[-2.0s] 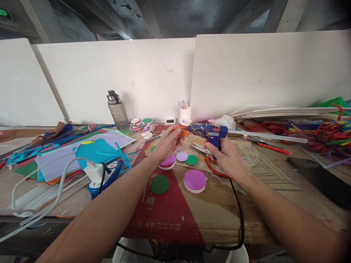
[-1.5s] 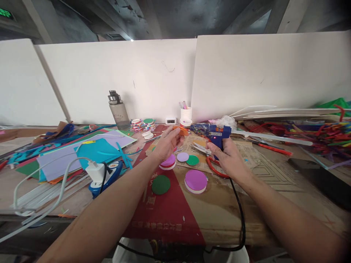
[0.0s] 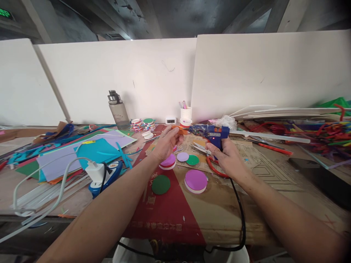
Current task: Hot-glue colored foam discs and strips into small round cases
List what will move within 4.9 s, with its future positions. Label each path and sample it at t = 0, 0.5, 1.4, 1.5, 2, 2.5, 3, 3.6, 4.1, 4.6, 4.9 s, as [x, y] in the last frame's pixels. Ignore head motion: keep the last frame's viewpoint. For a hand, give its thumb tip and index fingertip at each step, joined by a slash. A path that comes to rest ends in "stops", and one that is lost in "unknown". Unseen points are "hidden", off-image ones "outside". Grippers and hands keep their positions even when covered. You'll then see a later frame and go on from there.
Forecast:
left hand: [181, 128]/[180, 130] [183, 130]/[183, 132] [183, 128]/[182, 130] [183, 128]/[182, 130] [185, 130]/[185, 132] [182, 127]/[182, 132] [186, 130]/[184, 137] [184, 132]/[183, 137] [183, 133]/[181, 139] [183, 131]/[181, 138] [182, 130]/[179, 137]

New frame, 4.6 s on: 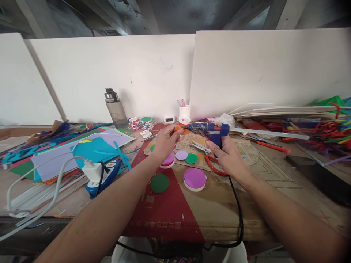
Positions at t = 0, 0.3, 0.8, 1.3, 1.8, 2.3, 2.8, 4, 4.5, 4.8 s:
blue hot glue gun: [214, 131] [216, 129] [214, 131] hidden hidden hidden [220, 127] [227, 122] [218, 128] [214, 131]
left hand: [182, 130]/[179, 136] [181, 129]/[178, 135] [182, 131]/[180, 137] [181, 126]/[182, 131] [185, 128]/[182, 134] [181, 127]/[181, 127] [189, 137]/[185, 134] [183, 133]/[181, 131] stops

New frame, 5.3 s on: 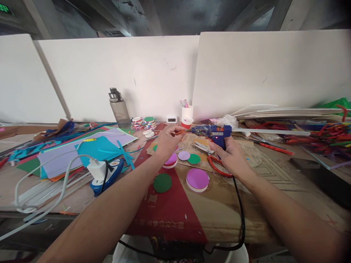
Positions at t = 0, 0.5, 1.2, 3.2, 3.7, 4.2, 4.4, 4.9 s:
left hand: [184, 133]/[185, 130] [181, 134]/[187, 132] [185, 133]/[183, 133] [188, 130]/[185, 128] [188, 131]/[185, 128] [190, 133]/[187, 132] stops
right hand: [209, 141]/[209, 137] [209, 143]/[209, 137] [210, 142]/[209, 137] [214, 139]/[214, 137] [213, 139]/[213, 137] [212, 140]/[215, 143] stops

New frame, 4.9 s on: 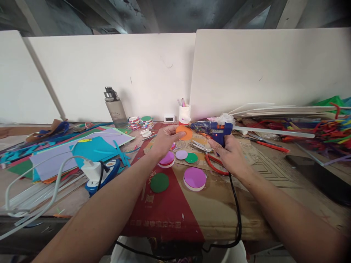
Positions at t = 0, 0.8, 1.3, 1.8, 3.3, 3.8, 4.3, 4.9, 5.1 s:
blue hot glue gun: [217, 129] [218, 129] [218, 129] [218, 129] [223, 126] [223, 125] [218, 130] stops
orange foam disc: [184, 133] [183, 131] [183, 131] [183, 131] [182, 134] [185, 134] [194, 137] [200, 137] [196, 137]
left hand: [188, 134]/[187, 131] [186, 132]/[184, 130] [185, 132]/[184, 130] [186, 132]/[185, 130] [188, 136]/[186, 135] [185, 130]/[186, 134] [190, 139]/[194, 143] [200, 138]/[197, 143] [201, 142]/[196, 143]
right hand: [210, 139]/[214, 143] [210, 138]/[214, 143] [210, 139]/[215, 146] [209, 138]/[210, 141] [213, 136]/[214, 136] [213, 134]/[216, 137] [209, 133]/[211, 136] [206, 133]/[213, 140] [204, 136]/[211, 139]

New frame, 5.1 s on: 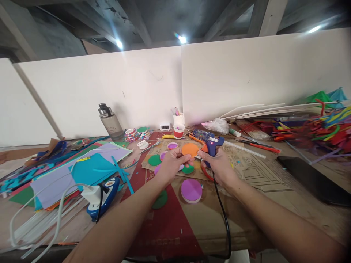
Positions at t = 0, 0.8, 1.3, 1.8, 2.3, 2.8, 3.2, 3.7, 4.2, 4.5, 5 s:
blue hot glue gun: [211, 142] [220, 138] [219, 138] [219, 138] [217, 139] [220, 135] [217, 138] [217, 138] [211, 141] [207, 143] [210, 143]
orange foam disc: [190, 150] [200, 148] [200, 149] [200, 149] [199, 149] [202, 146] [199, 148] [198, 149] [191, 152] stops
lavender foam disc: [179, 165] [179, 165] [180, 164] [181, 152] [187, 148] [184, 143] [190, 149] [190, 149] [183, 149] [187, 150] [193, 150]
left hand: [195, 155]/[191, 155] [185, 154]/[184, 154] [181, 169]/[183, 161] [182, 148]/[179, 149] [188, 149]/[187, 148] [180, 146]/[181, 144] [192, 150]/[193, 149] [193, 152]/[194, 151] [193, 154]/[192, 155] [196, 157]/[196, 152] [194, 154]/[197, 154]
right hand: [197, 150]/[204, 151] [204, 145]/[212, 146] [203, 146]/[211, 146] [204, 145]/[212, 149] [203, 146]/[209, 148] [207, 144]/[211, 146] [203, 145]/[208, 147] [201, 145]/[208, 147] [196, 150]/[203, 150] [194, 152]/[202, 153] [197, 151]/[203, 151]

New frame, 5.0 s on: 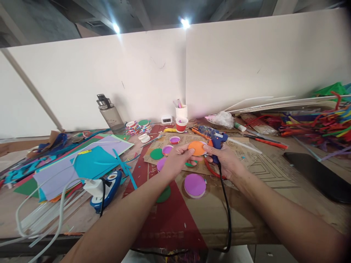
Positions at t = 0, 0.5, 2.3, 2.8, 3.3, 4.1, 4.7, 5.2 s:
blue hot glue gun: [216, 138] [221, 136] [206, 141] [210, 140] [210, 141] [211, 141] [209, 142] [207, 143]
orange foam disc: [197, 148] [187, 154] [174, 151] stops
lavender foam disc: [197, 145] [203, 146] [179, 137] [182, 138] [184, 140] [182, 138] stops
left hand: [199, 149]/[202, 149] [185, 145]/[188, 154] [175, 132]/[178, 139] [177, 132]/[179, 141] [180, 135]/[180, 144] [177, 133]/[180, 141] [176, 133]/[177, 141] [178, 135]/[177, 143]
right hand: [202, 147]/[208, 146] [206, 144]/[215, 146] [202, 151]/[200, 144] [205, 147]/[203, 143] [204, 148]/[202, 142] [205, 148]/[203, 145] [203, 148]/[202, 144] [203, 151]/[199, 145]

